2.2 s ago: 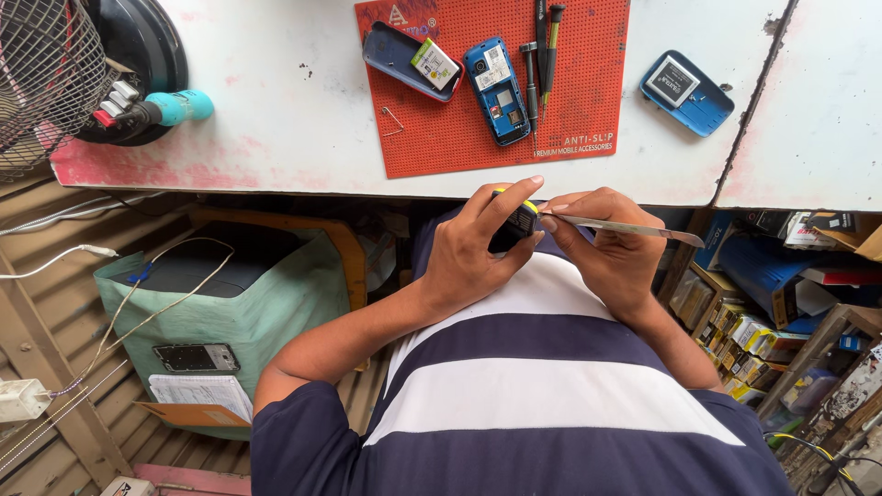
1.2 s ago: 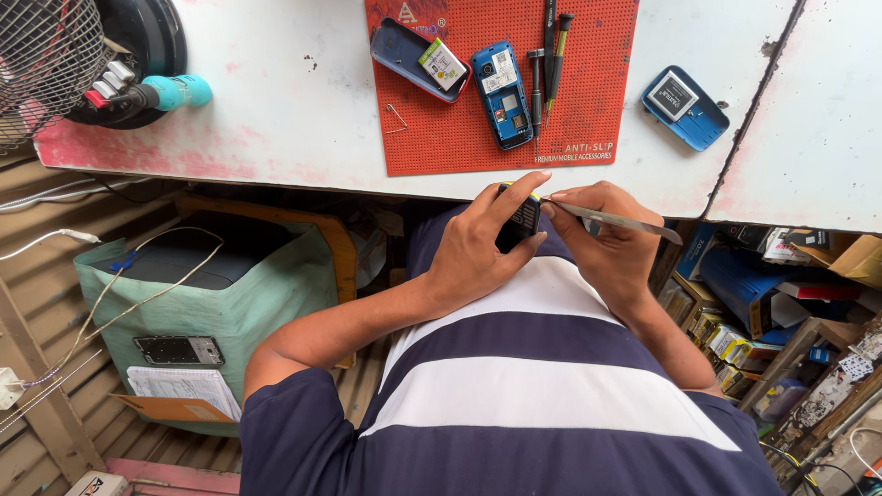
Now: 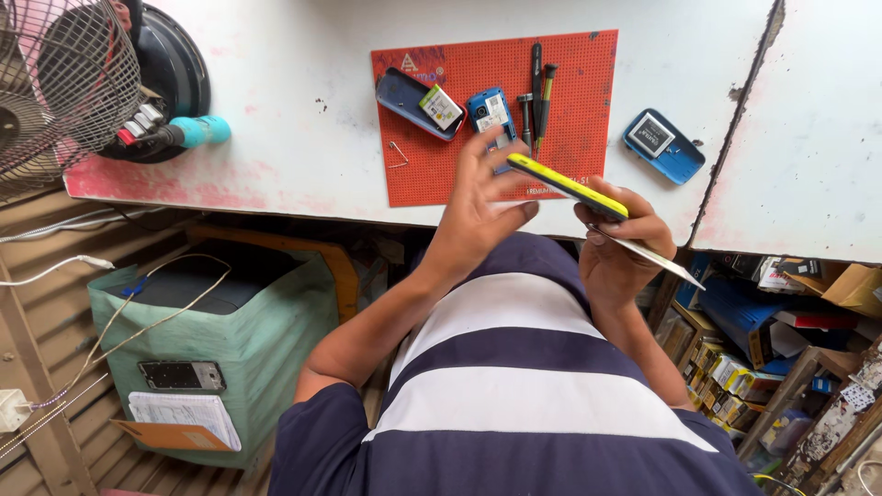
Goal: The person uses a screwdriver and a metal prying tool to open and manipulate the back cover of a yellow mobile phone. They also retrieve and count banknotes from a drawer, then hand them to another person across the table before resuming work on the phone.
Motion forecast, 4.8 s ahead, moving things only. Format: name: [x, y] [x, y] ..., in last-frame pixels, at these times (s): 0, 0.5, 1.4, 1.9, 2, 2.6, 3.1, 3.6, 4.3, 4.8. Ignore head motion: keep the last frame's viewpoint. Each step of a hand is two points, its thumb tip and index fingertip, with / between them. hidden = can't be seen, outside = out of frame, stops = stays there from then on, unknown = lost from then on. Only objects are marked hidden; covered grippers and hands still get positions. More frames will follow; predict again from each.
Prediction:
yellow and black keypad phone: [566, 187] [544, 177] [543, 212] [533, 212] [530, 210] [521, 224] [517, 228] [518, 229] [527, 235] [521, 238]
flat metal prying tool: [650, 256] [630, 253] [653, 261] [638, 252] [634, 247] [589, 236] [587, 216] [591, 203] [602, 198] [591, 219]
left hand: [537, 202]/[503, 122] [530, 183]/[511, 109] [552, 239]/[532, 156] [545, 241]/[527, 168] [543, 238]/[524, 166] [536, 243]/[523, 180] [535, 244]/[532, 190] [537, 245]/[536, 191] [542, 253]/[548, 202] [538, 253]/[546, 206]
right hand: [592, 229]/[607, 225] [569, 244]/[585, 236] [574, 231]/[600, 224] [559, 224]/[584, 215] [561, 218]/[581, 212] [548, 222]/[557, 212] [542, 215]/[549, 208] [541, 212]/[546, 205] [554, 220]/[559, 215] [549, 226]/[554, 218]

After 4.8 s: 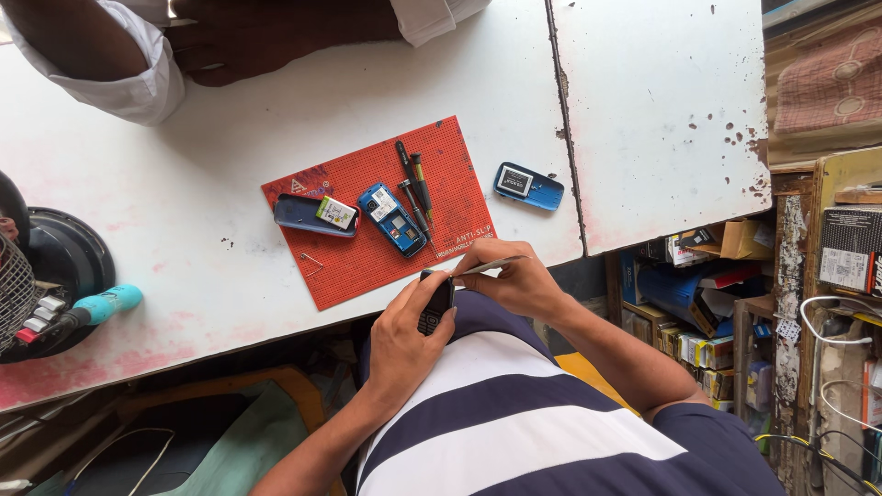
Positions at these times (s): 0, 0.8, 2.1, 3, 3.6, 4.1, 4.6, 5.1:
yellow and black keypad phone: [436, 303] [422, 296] [419, 308] [419, 309] stops
flat metal prying tool: [488, 266] [488, 254] [464, 286] [465, 290] [460, 307] [460, 302] [462, 303] [462, 327]
left hand: [455, 311]/[445, 269] [437, 301]/[418, 259] [412, 276]/[405, 275] [411, 279]/[408, 280] [410, 280]/[405, 285] [408, 281]/[403, 285] [409, 280]/[406, 287] [402, 280]/[399, 285]
right hand: [456, 284]/[457, 276] [450, 270]/[440, 257] [429, 298]/[427, 283] [430, 301]/[427, 288] [435, 310]/[424, 297] [430, 306]/[425, 295] [431, 310]/[426, 298] [438, 320]/[423, 309]

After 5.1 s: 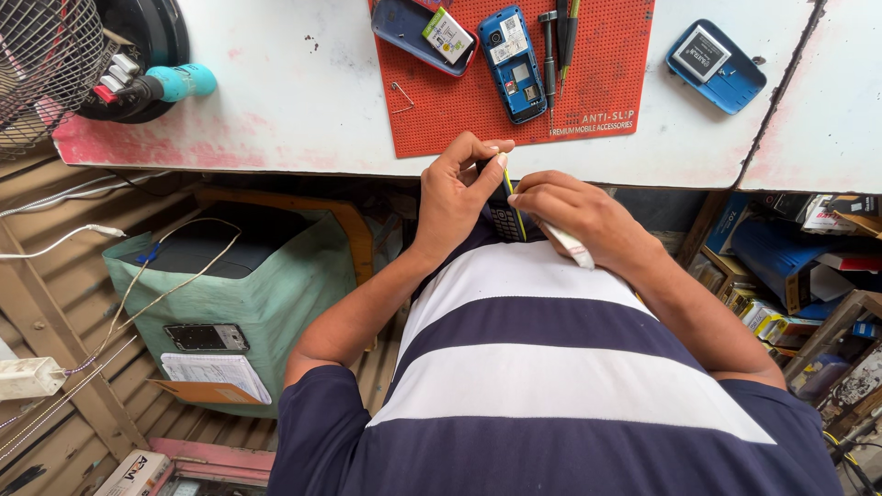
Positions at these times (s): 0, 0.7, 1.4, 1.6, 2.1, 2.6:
flat metal prying tool: [558, 237] [581, 193] [557, 157] [556, 162] [551, 194] [554, 174]
right hand: [531, 220]/[521, 202] [527, 196]/[526, 183] [528, 188]/[532, 184] [528, 193]/[538, 195] [529, 211]/[527, 198] [526, 205]/[531, 203]

